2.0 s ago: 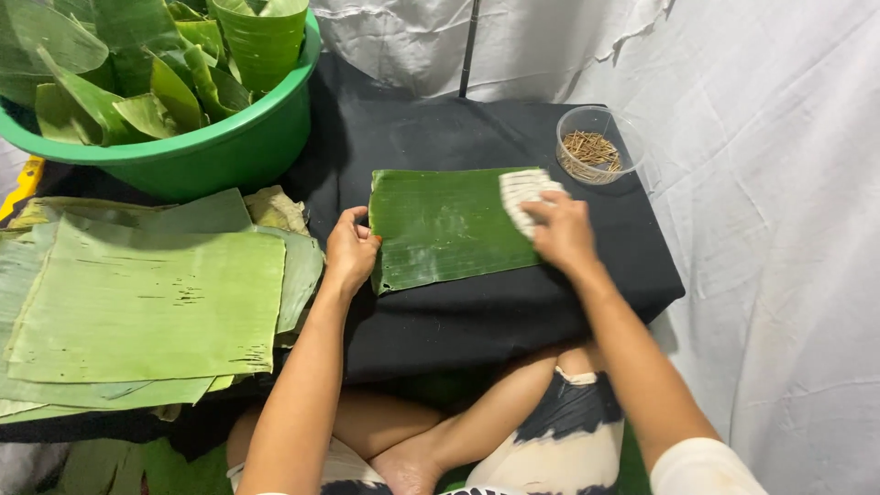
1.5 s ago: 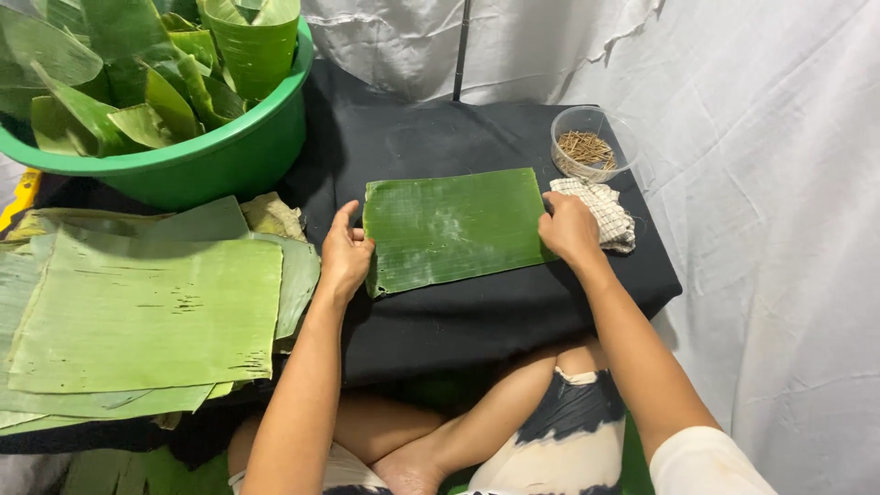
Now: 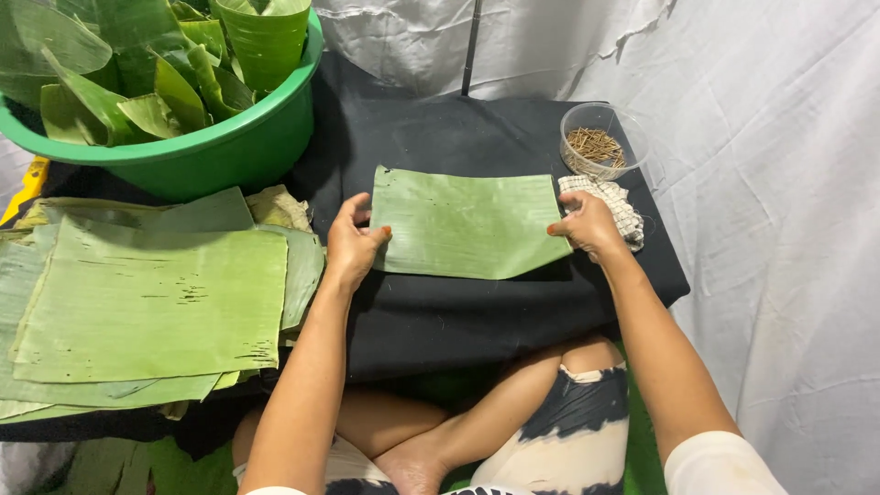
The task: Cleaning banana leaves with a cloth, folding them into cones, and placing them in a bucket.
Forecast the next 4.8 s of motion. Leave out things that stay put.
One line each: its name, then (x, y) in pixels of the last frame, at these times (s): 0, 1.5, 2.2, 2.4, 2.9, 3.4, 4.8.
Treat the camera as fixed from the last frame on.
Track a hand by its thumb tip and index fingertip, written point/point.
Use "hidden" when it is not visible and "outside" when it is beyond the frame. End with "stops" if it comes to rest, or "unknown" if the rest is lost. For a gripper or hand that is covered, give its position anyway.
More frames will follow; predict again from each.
dark green banana leaf: (467, 224) (448, 260) (442, 272) (447, 273) (449, 272) (450, 276) (475, 265)
left hand: (388, 232)/(366, 197) (396, 242)/(402, 214) (391, 232)/(410, 225) (395, 231)/(420, 227) (396, 236)/(412, 222) (394, 238)/(408, 226) (404, 232)/(420, 222)
right hand: (548, 233)/(563, 202) (511, 213)/(525, 196) (529, 178)/(509, 216) (491, 194)/(479, 226) (469, 242)/(462, 225) (477, 243)/(476, 230) (490, 234)/(483, 224)

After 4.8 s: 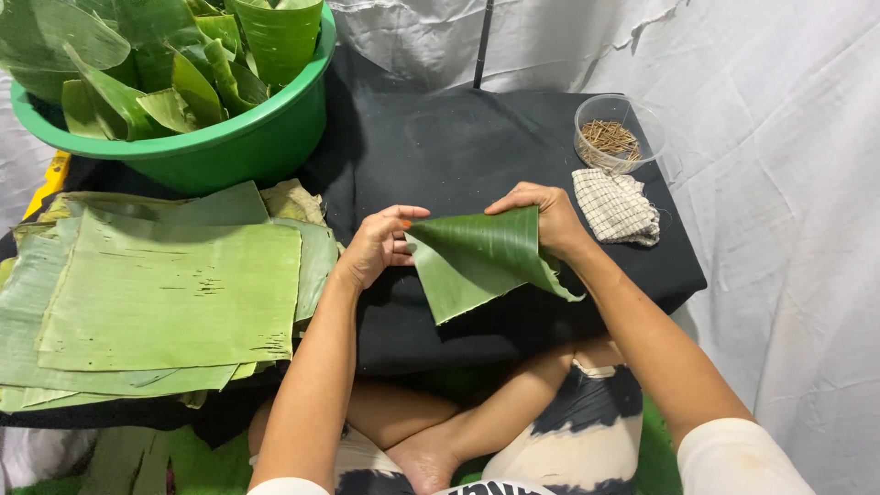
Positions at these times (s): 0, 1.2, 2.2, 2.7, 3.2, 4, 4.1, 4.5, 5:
dark green banana leaf: (481, 254) (512, 225) (470, 184) (485, 167) (503, 156) (480, 202) (481, 198) (485, 180) (493, 183)
left hand: (409, 222)/(426, 211) (480, 270)/(496, 230) (462, 244)/(432, 183) (457, 250)/(456, 188) (493, 244)/(494, 203) (459, 191)/(469, 151) (455, 192)/(461, 152) (486, 216)/(448, 138) (493, 182)/(485, 142)
right hand: (496, 223)/(489, 213) (541, 192)/(507, 163) (515, 177)/(505, 158) (498, 182)/(536, 162) (521, 187)/(513, 165) (475, 263)/(474, 228) (478, 260)/(485, 241) (493, 245)/(503, 237) (553, 197)/(555, 183)

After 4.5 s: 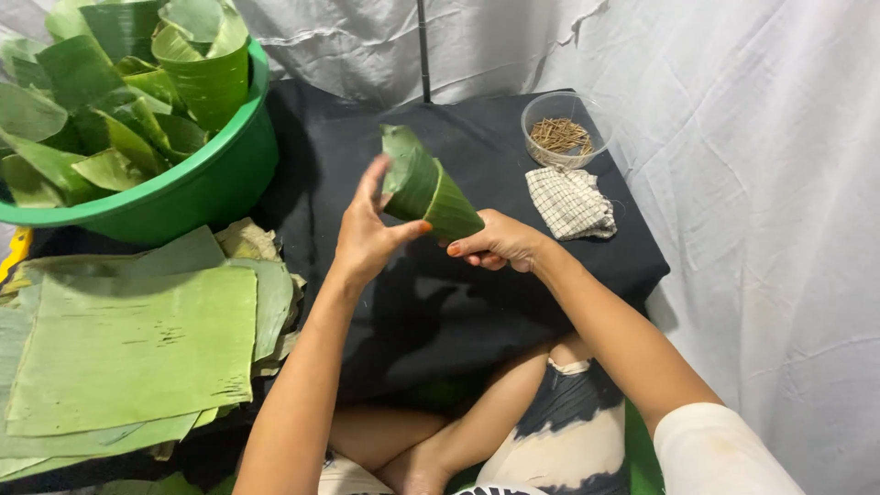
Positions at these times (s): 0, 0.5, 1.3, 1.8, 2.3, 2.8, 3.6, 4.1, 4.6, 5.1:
dark green banana leaf: (430, 190) (442, 190) (484, 156) (487, 159) (487, 157) (471, 162) (487, 163) (489, 162) (483, 162) (451, 163)
small wooden pin: hidden hidden hidden hidden (561, 139) (494, 164) (494, 173) (492, 174) (490, 175) hidden
left hand: (435, 225)/(390, 152) (439, 190)/(426, 152) (480, 159)/(483, 146) (482, 163)/(484, 150) (484, 164)/(485, 141) (483, 167)/(484, 148) (475, 170)/(474, 155) (480, 174)/(475, 151) (480, 175)/(473, 148) (445, 198)/(457, 140)
right hand: (447, 252)/(457, 242) (504, 197)/(506, 182) (552, 167)/(549, 164) (547, 171)/(549, 174) (570, 147)/(562, 143) (504, 167)/(502, 164) (493, 179)/(495, 171) (495, 176)/(494, 168) (494, 180)/(499, 167) (507, 225)/(502, 201)

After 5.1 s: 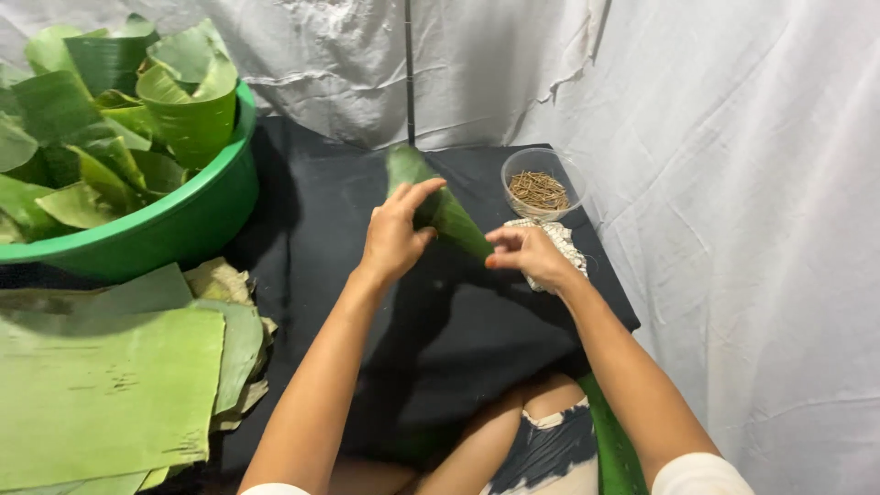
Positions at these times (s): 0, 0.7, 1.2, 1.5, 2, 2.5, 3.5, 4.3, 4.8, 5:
dark green banana leaf: (437, 203) (402, 201) (371, 239) (386, 254) (363, 249) (322, 252) (262, 144) (170, 165) (163, 172) (161, 171)
left hand: (430, 237)/(444, 183) (411, 235)/(324, 173) (395, 289)/(353, 214) (388, 333)/(356, 232) (294, 312)/(286, 267) (220, 301)/(219, 275) (138, 184)/(153, 197) (120, 218)/(101, 225) stops
right hand: (489, 265)/(485, 241) (413, 300)/(427, 282) (435, 210)/(418, 226) (418, 223)/(418, 207) (441, 192)/(396, 195) (395, 226)/(368, 212) (306, 145)/(284, 92) (197, 160)/(192, 133) (175, 158)/(209, 156) (173, 163)/(210, 162)

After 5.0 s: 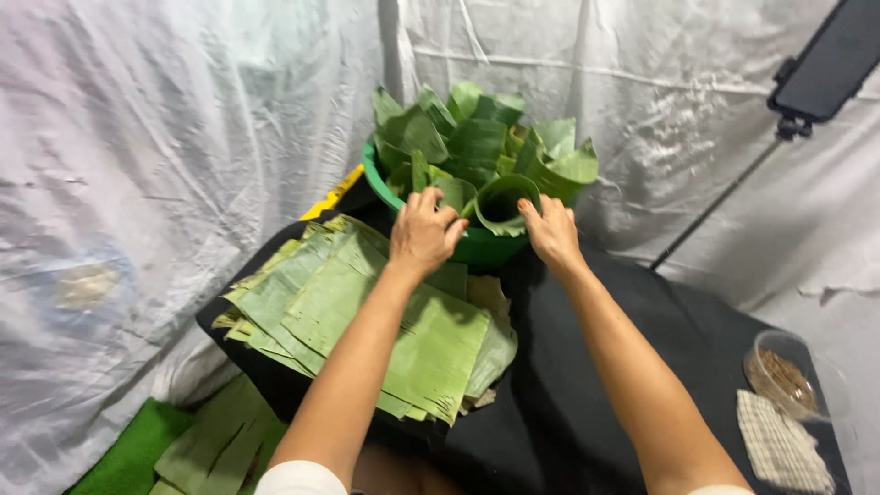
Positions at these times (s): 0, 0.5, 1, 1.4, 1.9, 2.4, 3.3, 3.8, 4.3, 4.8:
dark green banana leaf: (506, 203) (517, 203) (513, 200) (509, 200) (546, 215) (510, 199) (522, 197) stops
light green banana leaf with dark slits: (399, 330) (399, 330) (399, 330) (399, 330) (399, 330) (399, 330) (399, 330) (403, 317) (405, 327) (451, 332)
left hand: (464, 224)/(450, 221) (465, 225)/(456, 218) (485, 228)/(484, 208) (487, 206)/(482, 190) (488, 199)/(488, 194) (463, 222)/(469, 216) (349, 287)/(346, 266) (349, 306)/(323, 275) (327, 293)/(328, 285) (363, 296)/(363, 289)
right hand: (520, 203)/(529, 209) (533, 212)/(542, 186) (528, 213)/(535, 191) (534, 211)/(534, 185) (582, 216)/(579, 191) (536, 202)/(542, 181) (465, 303)/(456, 291) (474, 321)/(477, 284) (484, 308)/(483, 300) (534, 322)/(534, 315)

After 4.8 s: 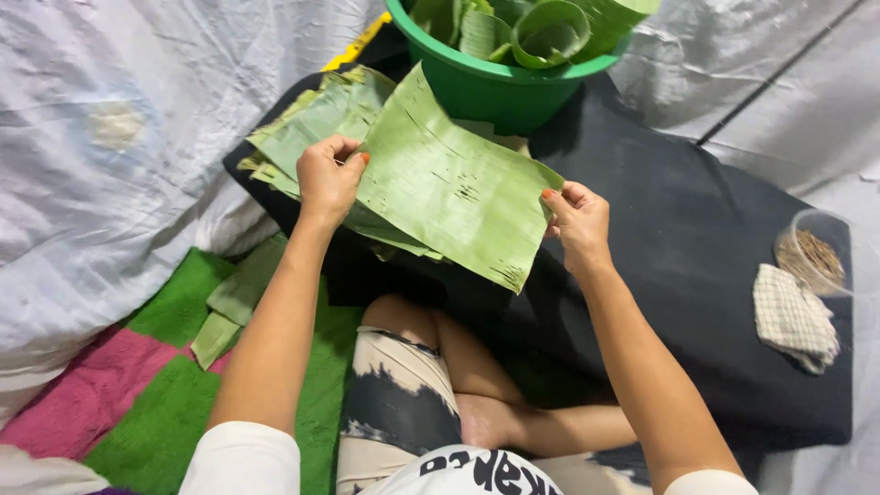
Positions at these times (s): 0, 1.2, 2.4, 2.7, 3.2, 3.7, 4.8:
white checkered cloth: (795, 318) (795, 318) (664, 252) (702, 254) (666, 226) (602, 201) (706, 279)
light green banana leaf with dark slits: (454, 183) (681, 257) (690, 247) (685, 244) (676, 240) (705, 247) (683, 246)
left hand: (363, 159)/(363, 152) (565, 239)/(566, 208) (560, 246)/(567, 229) stops
right hand: (546, 193)/(546, 187) (746, 251)/(748, 242) (648, 284)/(637, 256) (694, 284)/(683, 261) (654, 250)/(642, 229) (581, 223)/(575, 204) (676, 290)/(676, 266)

